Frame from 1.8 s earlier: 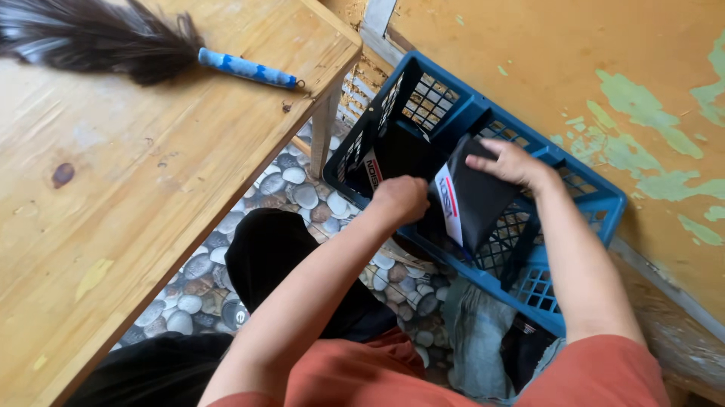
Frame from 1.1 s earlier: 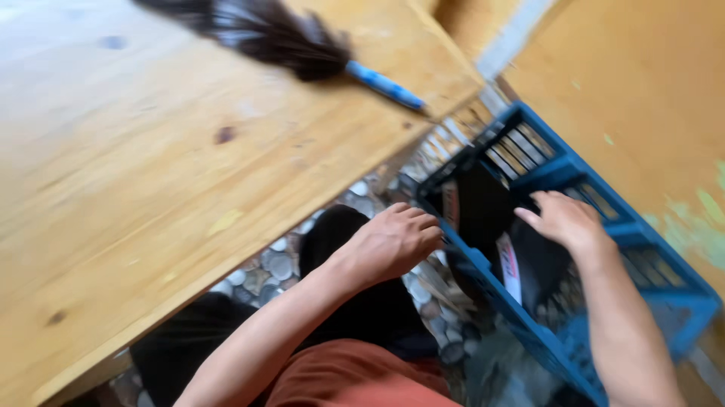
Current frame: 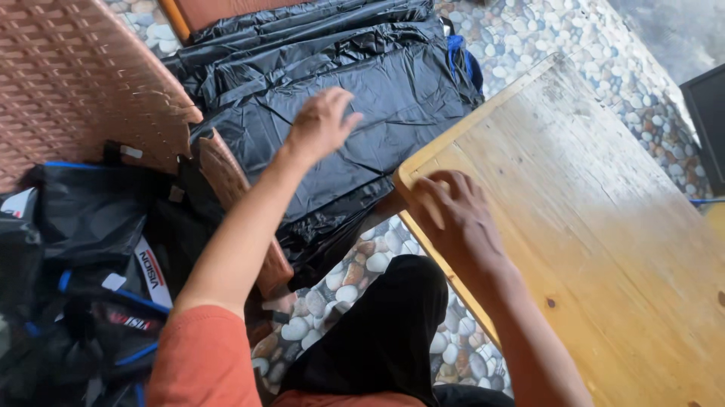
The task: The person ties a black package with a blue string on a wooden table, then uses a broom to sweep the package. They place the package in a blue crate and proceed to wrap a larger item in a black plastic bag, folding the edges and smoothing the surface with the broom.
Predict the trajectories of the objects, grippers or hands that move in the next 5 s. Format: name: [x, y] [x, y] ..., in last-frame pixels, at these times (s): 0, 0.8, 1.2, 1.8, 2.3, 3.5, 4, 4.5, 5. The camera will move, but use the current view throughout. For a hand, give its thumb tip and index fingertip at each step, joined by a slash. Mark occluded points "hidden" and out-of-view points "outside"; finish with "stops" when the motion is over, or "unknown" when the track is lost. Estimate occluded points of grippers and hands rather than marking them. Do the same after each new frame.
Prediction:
black plastic raincoat with blue collar: [351, 138] [348, 130] [338, 143] [305, 136] [304, 131] [306, 150] [292, 175] [275, 158] [408, 118]
left hand: [361, 117]/[355, 102] [324, 108]/[313, 84] [300, 134]/[301, 129] [263, 114]/[242, 91] [238, 131]/[212, 133] [246, 150]/[229, 160] [218, 182]/[207, 164] [196, 197]/[190, 183] [330, 80]/[326, 53]
right hand: [412, 209]/[413, 187] [335, 203]/[347, 172] [334, 189]/[356, 173] [341, 177]/[359, 190] [323, 166]/[325, 171] [322, 170]/[324, 179] [347, 126]/[369, 139] [316, 96]/[318, 102] [544, 120]/[548, 119]

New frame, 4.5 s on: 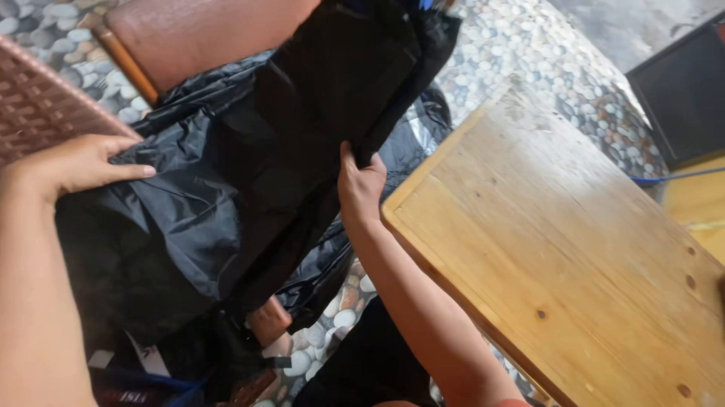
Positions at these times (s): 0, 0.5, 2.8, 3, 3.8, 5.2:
black plastic raincoat with blue collar: [266, 170] [410, 199] [649, 303] [636, 296] [639, 303] [649, 314]
left hand: [155, 173]/[150, 149] [371, 138]/[376, 109] [610, 395]/[635, 336] [598, 352]/[615, 296] [573, 317]/[589, 285] [615, 174]/[607, 166]
right hand: [348, 142]/[345, 147] [529, 270]/[528, 266] unknown

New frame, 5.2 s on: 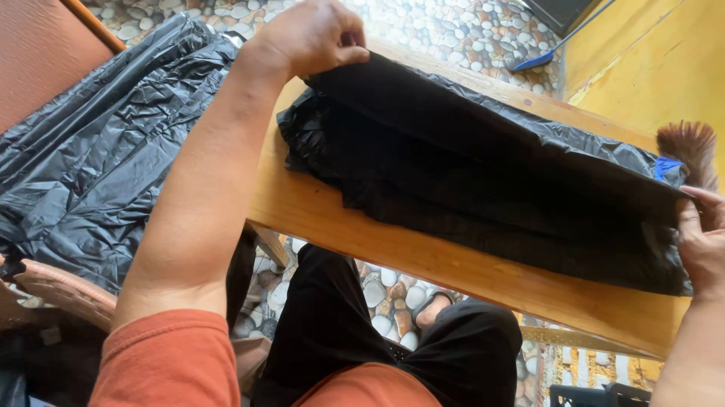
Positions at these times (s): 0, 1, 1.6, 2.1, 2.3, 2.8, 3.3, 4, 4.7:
black plastic raincoat with blue collar: [481, 170] [489, 149] [503, 151] [489, 154] [500, 155] [500, 128] [490, 142] stops
feather duster with blue handle: [691, 158] [691, 158] [691, 158] [691, 158] [691, 158] [691, 158] [712, 222] [644, 207] [445, 174]
left hand: [367, 59]/[361, 55] [486, 225]/[498, 188] [492, 214]/[497, 190] [495, 261]/[522, 198] [497, 253]/[524, 201] [511, 170]/[503, 167] [473, 241]/[501, 193] [463, 215]/[469, 164] [447, 215]/[447, 181]
right hand: [684, 200]/[686, 189] [655, 211]/[669, 195] [634, 203]/[658, 172] [682, 298]/[707, 250] [674, 260]/[688, 232] outside [700, 288]/outside [656, 282]/[672, 257] [501, 259]/[497, 222]

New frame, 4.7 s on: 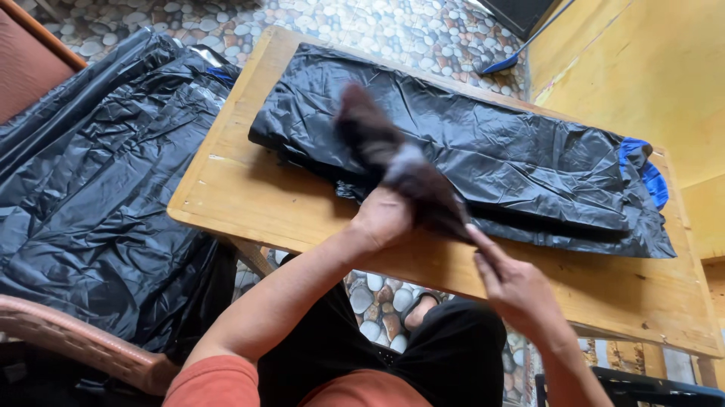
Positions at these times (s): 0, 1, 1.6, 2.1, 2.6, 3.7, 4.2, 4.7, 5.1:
black plastic raincoat with blue collar: [459, 153] [459, 153] [459, 153] [459, 153] [447, 143] [444, 129] [433, 154] [441, 141] [441, 141]
feather duster with blue handle: [417, 181] [584, 199] [522, 176] [677, 222] [676, 212] [676, 212] [676, 212] [665, 219] [665, 184]
left hand: [423, 219]/[422, 186] [422, 214]/[430, 175] [409, 209]/[424, 178] [405, 188]/[416, 187] [398, 183]/[409, 186] [374, 26]/[374, 20] [396, 93]/[383, 63] [380, 195]/[376, 143] [394, 181]/[379, 134]
right hand: [475, 260]/[470, 224] [580, 273]/[590, 250] [550, 259]/[549, 228] [657, 285]/[674, 276] [622, 247]/[596, 198] [722, 142]/[710, 135] [631, 134]/[641, 124] [650, 298]/[671, 301] [646, 286]/[664, 272]

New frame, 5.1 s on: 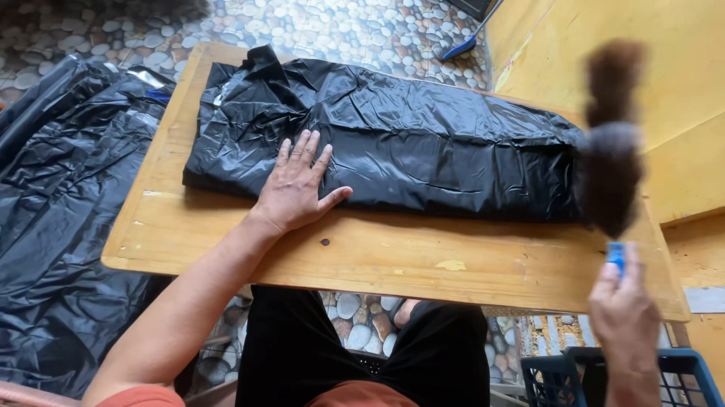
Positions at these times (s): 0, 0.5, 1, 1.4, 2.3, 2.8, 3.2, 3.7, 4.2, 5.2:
feather duster with blue handle: [612, 164] [408, 160] [436, 186] [625, 197] [619, 185] [616, 184] [623, 181] stops
left hand: [349, 192]/[329, 144] [347, 191]/[325, 149] [348, 191]/[327, 147] [348, 191]/[327, 147] [237, 116]/[235, 115] [264, 144]/[274, 146] [253, 130]/[246, 127] [236, 107]/[194, 117] [244, 108]/[226, 109] [228, 93]/[223, 94]
right hand: [607, 266]/[623, 248] [470, 253]/[471, 216] [503, 280]/[504, 241] [632, 264]/[654, 253] [624, 244]/[646, 241] [618, 240]/[647, 234] [623, 216]/[647, 205] [583, 191]/[608, 183] [568, 174]/[570, 186] [558, 142]/[548, 153]

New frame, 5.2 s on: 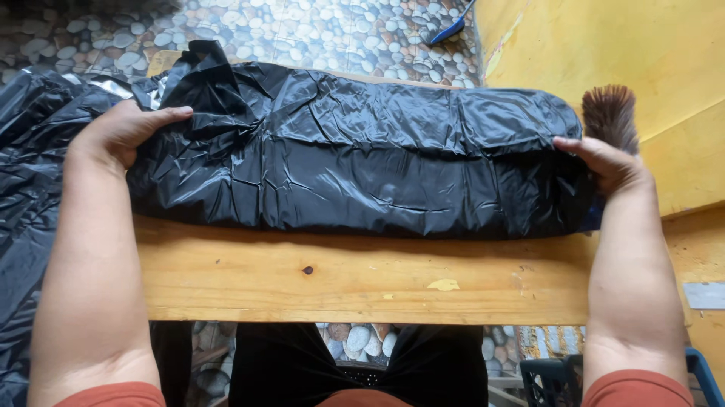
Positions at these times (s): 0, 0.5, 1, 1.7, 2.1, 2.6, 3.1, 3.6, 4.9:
black plastic raincoat with blue collar: [368, 153] [365, 161] [381, 54] [367, 203] [365, 204] [365, 196] [374, 214] [363, 209] [380, 193]
left hand: [192, 111]/[188, 110] [181, 106]/[183, 100] [131, 56]/[98, 29] [91, 204]/[127, 163] [326, 316]/[339, 237] [345, 283]/[370, 218] [333, 250]/[352, 247] [356, 230]/[350, 226] [206, 168]/[179, 149]
right hand: [554, 141]/[544, 152] [542, 157]/[536, 146] [625, 136]/[623, 118] [648, 214]/[628, 183] [456, 314]/[447, 243] [488, 269]/[455, 232] [463, 248]/[438, 235] [495, 266]/[462, 239] [470, 199]/[492, 166]

